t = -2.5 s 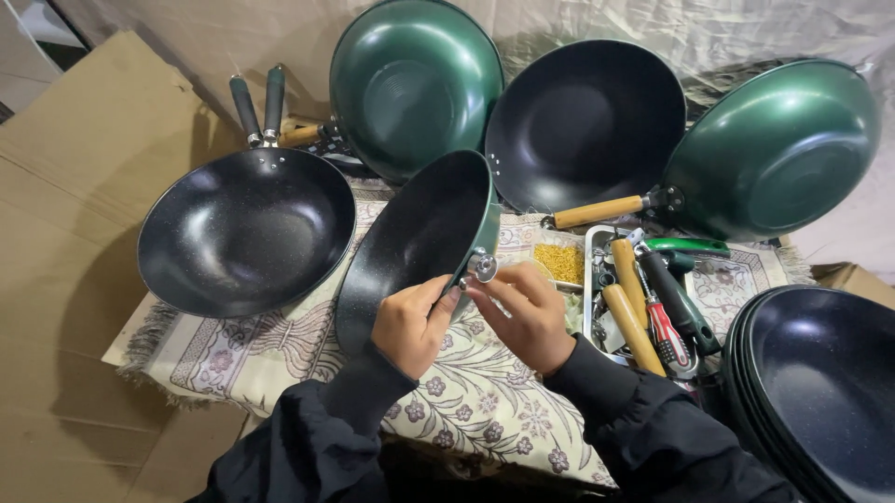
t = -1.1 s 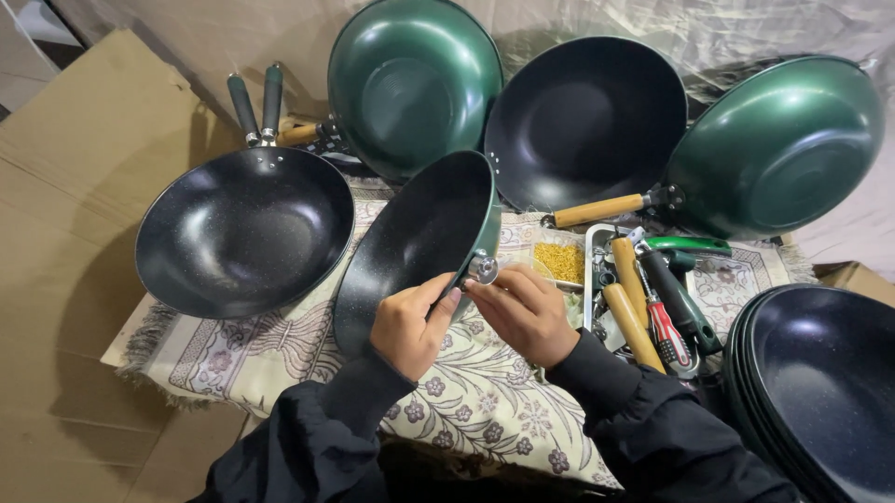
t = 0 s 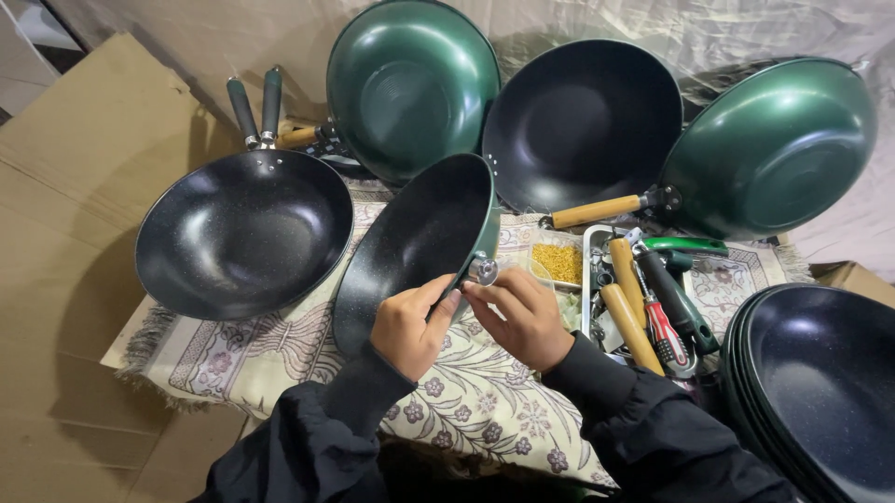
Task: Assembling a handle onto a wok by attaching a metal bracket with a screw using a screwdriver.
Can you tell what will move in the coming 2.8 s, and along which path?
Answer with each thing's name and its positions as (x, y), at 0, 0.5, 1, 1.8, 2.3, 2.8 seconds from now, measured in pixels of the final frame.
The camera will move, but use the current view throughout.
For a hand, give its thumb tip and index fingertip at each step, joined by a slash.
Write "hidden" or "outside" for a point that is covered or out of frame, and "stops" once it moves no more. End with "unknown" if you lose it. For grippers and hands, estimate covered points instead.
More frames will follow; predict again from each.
left hand: (454, 289)/(457, 277) (458, 290)/(459, 278) (452, 287)/(457, 277) (457, 291)/(462, 280) (456, 288)/(457, 277) (473, 304)/(470, 291)
right hand: (473, 291)/(472, 288) (468, 294)/(477, 293) (471, 288)/(463, 285) (469, 293)/(476, 293) (476, 283)/(485, 280) (520, 334)/(520, 316)

